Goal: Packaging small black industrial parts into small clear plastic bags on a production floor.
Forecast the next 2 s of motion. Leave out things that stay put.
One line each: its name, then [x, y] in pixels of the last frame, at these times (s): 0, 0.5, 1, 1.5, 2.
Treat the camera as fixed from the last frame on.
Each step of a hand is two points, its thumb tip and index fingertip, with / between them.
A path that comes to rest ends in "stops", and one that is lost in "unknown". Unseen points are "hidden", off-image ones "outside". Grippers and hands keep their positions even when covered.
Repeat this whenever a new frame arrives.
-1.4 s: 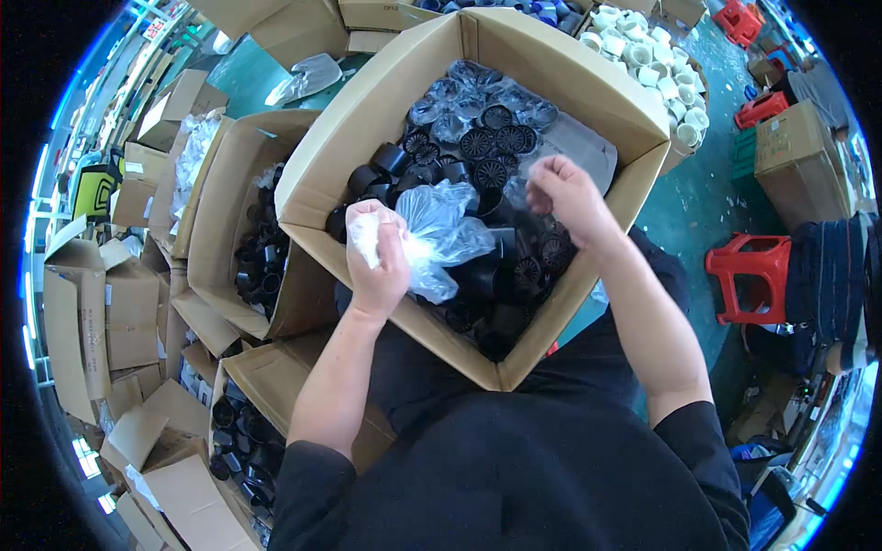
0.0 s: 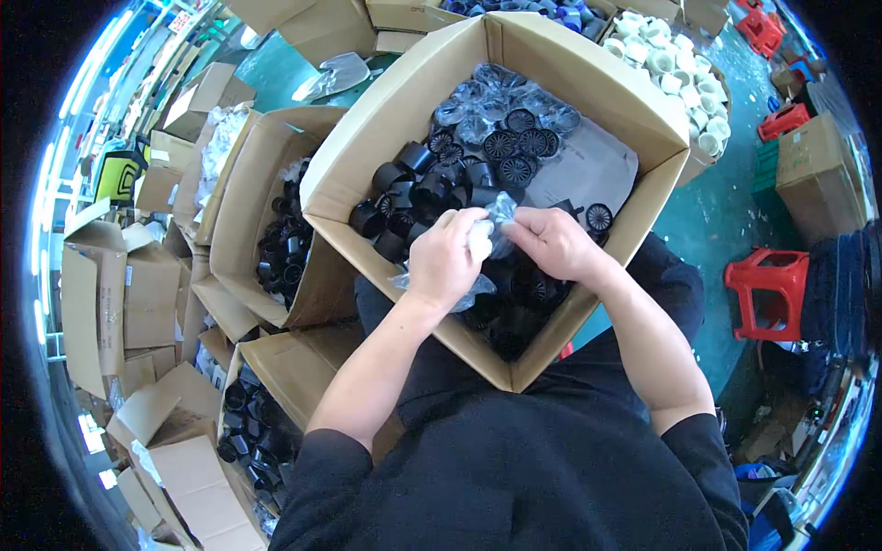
single clear plastic bag: [500, 220] [472, 186] [483, 224] [483, 213] [492, 210]
left hand: [480, 237]/[481, 214] [447, 200]/[449, 196] [446, 198]/[449, 191] [418, 182]/[426, 188] [420, 192]/[424, 203]
right hand: [512, 227]/[522, 238] [523, 196]/[536, 213] [525, 199]/[536, 209] [529, 186]/[532, 212] [540, 194]/[521, 216]

